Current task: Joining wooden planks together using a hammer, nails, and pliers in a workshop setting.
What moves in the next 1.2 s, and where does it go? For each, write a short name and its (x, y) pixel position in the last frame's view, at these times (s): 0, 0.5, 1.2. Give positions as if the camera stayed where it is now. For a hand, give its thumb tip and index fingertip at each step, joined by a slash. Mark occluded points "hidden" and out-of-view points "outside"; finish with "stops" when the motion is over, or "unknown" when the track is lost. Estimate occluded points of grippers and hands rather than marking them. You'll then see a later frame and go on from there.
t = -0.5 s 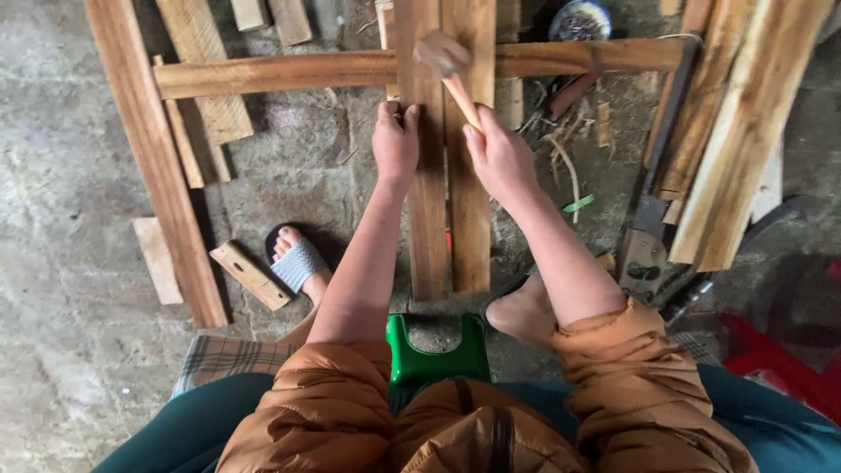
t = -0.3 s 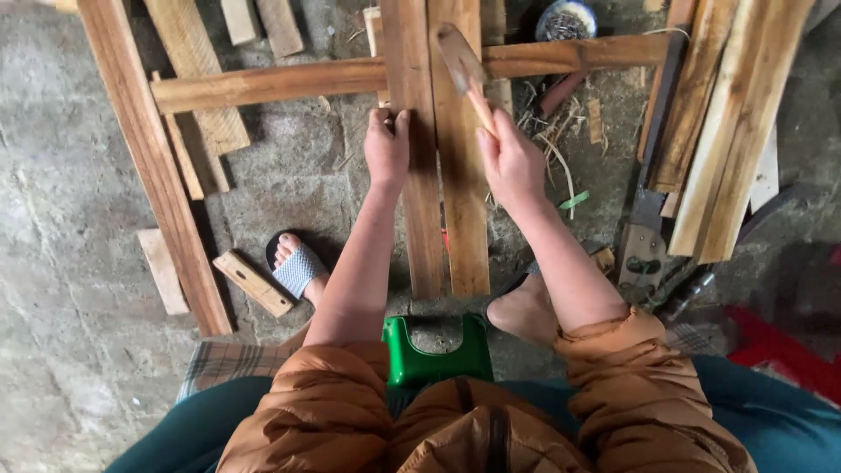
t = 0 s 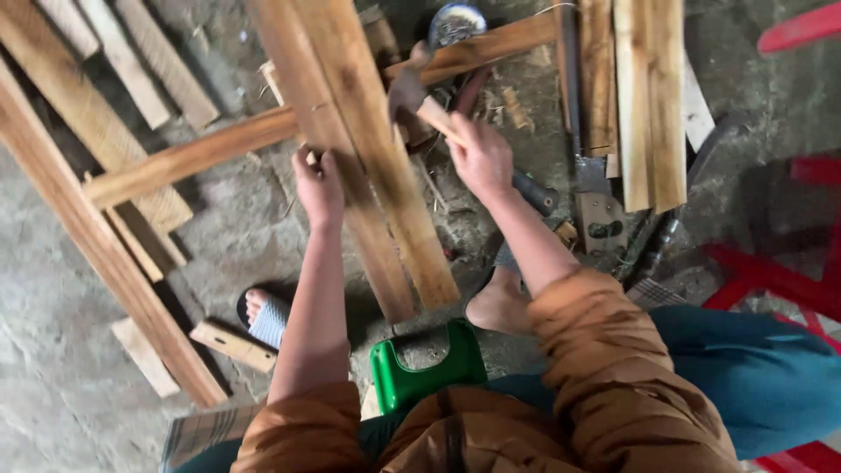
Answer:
claw hammer with wooden handle: (426, 106) (408, 117) (405, 118)
left hand: (323, 155)/(307, 147) (323, 163)/(300, 149) (324, 180)/(288, 150)
right hand: (444, 137)/(450, 117) (431, 143)/(433, 117) (727, 145)/(788, 104)

